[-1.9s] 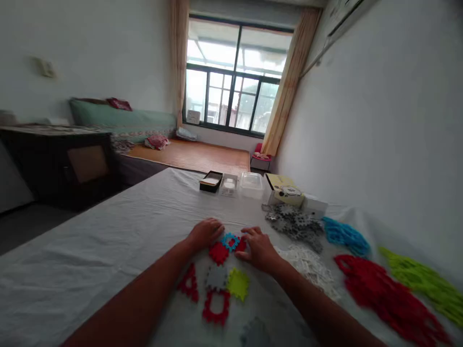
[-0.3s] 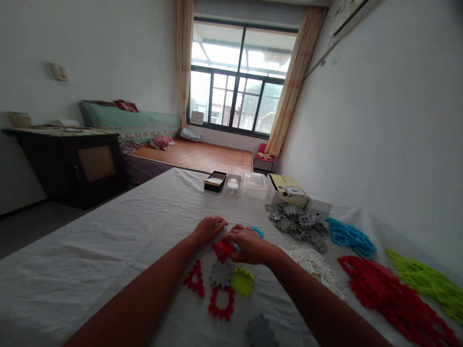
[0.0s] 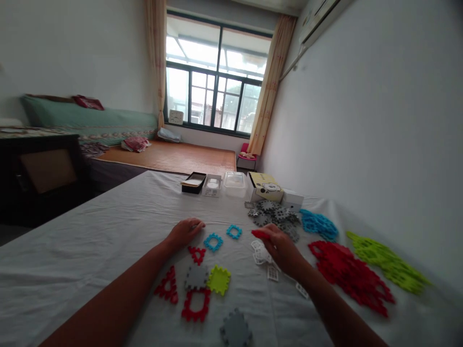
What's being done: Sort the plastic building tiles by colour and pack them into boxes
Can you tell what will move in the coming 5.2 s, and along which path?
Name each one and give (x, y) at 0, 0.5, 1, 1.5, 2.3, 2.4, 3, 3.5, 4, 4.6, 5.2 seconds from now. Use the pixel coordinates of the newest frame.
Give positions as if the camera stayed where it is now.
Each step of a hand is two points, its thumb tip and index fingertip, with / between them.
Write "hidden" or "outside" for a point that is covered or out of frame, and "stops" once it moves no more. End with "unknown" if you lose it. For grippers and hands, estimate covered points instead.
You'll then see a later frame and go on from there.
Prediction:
red square frame tile: (196, 304) (196, 304) (197, 308) (223, 262) hidden hidden hidden hidden hidden hidden hidden
small red triangle tile: (197, 254) (197, 254) (197, 254) (197, 254) (197, 254) (197, 254) (202, 252) (312, 229) hidden hidden hidden
right hand: (262, 238)/(254, 233) (357, 256)/(353, 256) (203, 335)/(196, 306) (230, 263)/(226, 265) (301, 236)/(298, 235) (259, 246)/(255, 246) (209, 255)/(198, 252) (313, 238)/(308, 229) (301, 237)/(297, 231) (167, 295)/(168, 289) (343, 244)/(340, 239)

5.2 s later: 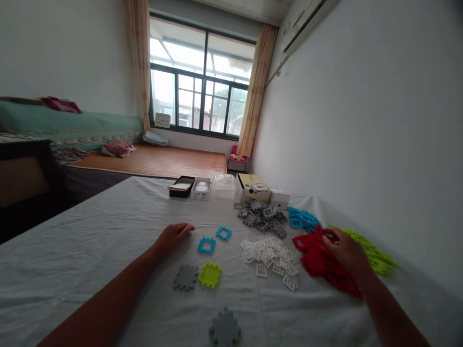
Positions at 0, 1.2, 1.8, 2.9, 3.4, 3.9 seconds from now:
blue square frame tile: (224, 233) (285, 208) hidden hidden hidden hidden
lime green square tile: (211, 275) (211, 275) (211, 275) (211, 275) (236, 255) hidden
right hand: (323, 237)/(321, 232) (284, 210)/(284, 207) (211, 249)/(207, 240) (242, 239)/(237, 234) (235, 265)/(230, 250) (342, 229)/(345, 228)

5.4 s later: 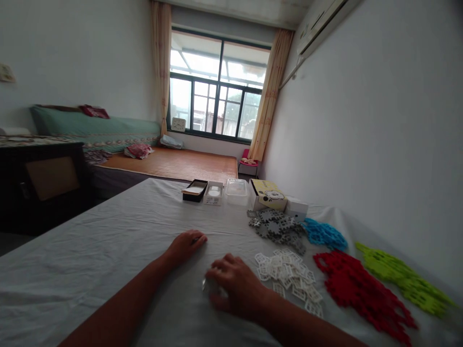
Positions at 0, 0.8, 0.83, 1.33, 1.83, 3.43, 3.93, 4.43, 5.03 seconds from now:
left hand: (206, 237)/(206, 242) (206, 236)/(206, 239) (206, 236)/(206, 239) (213, 235)/(207, 242) (216, 229)/(214, 236) (215, 230)/(214, 237) (215, 231)/(214, 237) (215, 230)/(217, 224) (215, 235)/(219, 232)
right hand: (213, 296)/(207, 276) outside/(234, 346) outside/(235, 345) (242, 329)/(243, 332) (253, 302)/(248, 305) unknown

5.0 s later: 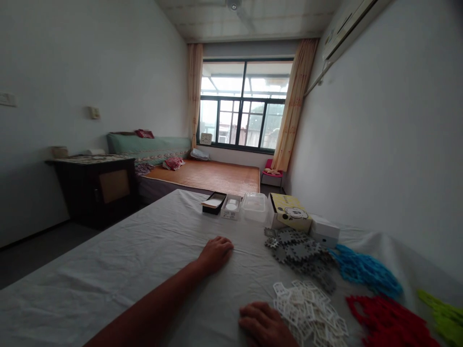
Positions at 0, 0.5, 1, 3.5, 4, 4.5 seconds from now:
black rectangular box: (213, 203) (216, 203) (216, 206) (233, 322) (235, 312) (249, 325)
flat white box insert: (212, 202) (215, 203) (217, 207) (205, 264) (194, 260) (194, 260)
left hand: (229, 251)/(233, 249) (212, 210)/(215, 206) (212, 211)/(213, 214) (209, 254)/(209, 247) (226, 288)/(226, 272) (238, 285)/(231, 265)

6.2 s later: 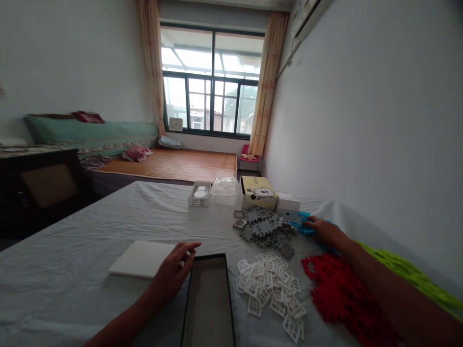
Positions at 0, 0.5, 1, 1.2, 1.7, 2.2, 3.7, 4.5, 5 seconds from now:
black rectangular box: (209, 304) (209, 304) (209, 304) (209, 304) (209, 304) (209, 304) (209, 304) (209, 304) (206, 323)
large handful of blue tiles: (307, 225) (316, 221) (267, 246) (229, 265) (211, 308) (206, 321) (204, 304) (206, 323) (209, 314)
left hand: (197, 255)/(202, 246) (195, 255)/(202, 246) (193, 256)/(202, 248) (187, 253)/(200, 245) (192, 269)/(208, 256) (197, 273)/(211, 255) (194, 258)/(206, 253) (193, 265)/(204, 257) (193, 269)/(199, 259)
right hand: (315, 233)/(302, 226) (326, 222)/(316, 216) unknown

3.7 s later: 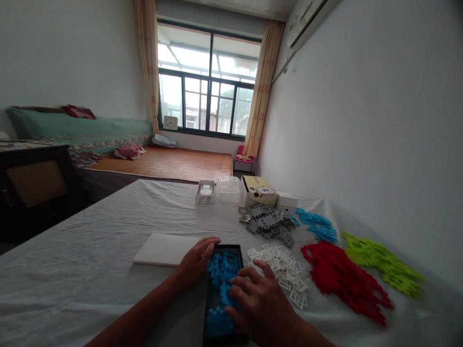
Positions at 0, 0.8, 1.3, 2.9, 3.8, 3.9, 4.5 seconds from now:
black rectangular box: (225, 294) (225, 294) (230, 296) (227, 266) stops
large handful of blue tiles: (224, 283) (227, 298) (229, 291) (227, 266) stops
small bunch of blue tiles: hidden hidden hidden (309, 219) (313, 220) (313, 221) (312, 206)
left hand: (212, 246)/(221, 242) (212, 252)/(219, 246) (211, 256)/(215, 248) (205, 243)/(212, 238) stops
right hand: (229, 309)/(230, 299) (261, 253)/(258, 253) (241, 275)/(237, 248) (304, 223)/(304, 214) (312, 224)/(308, 219) (313, 225)/(309, 218) (307, 213)/(306, 205)

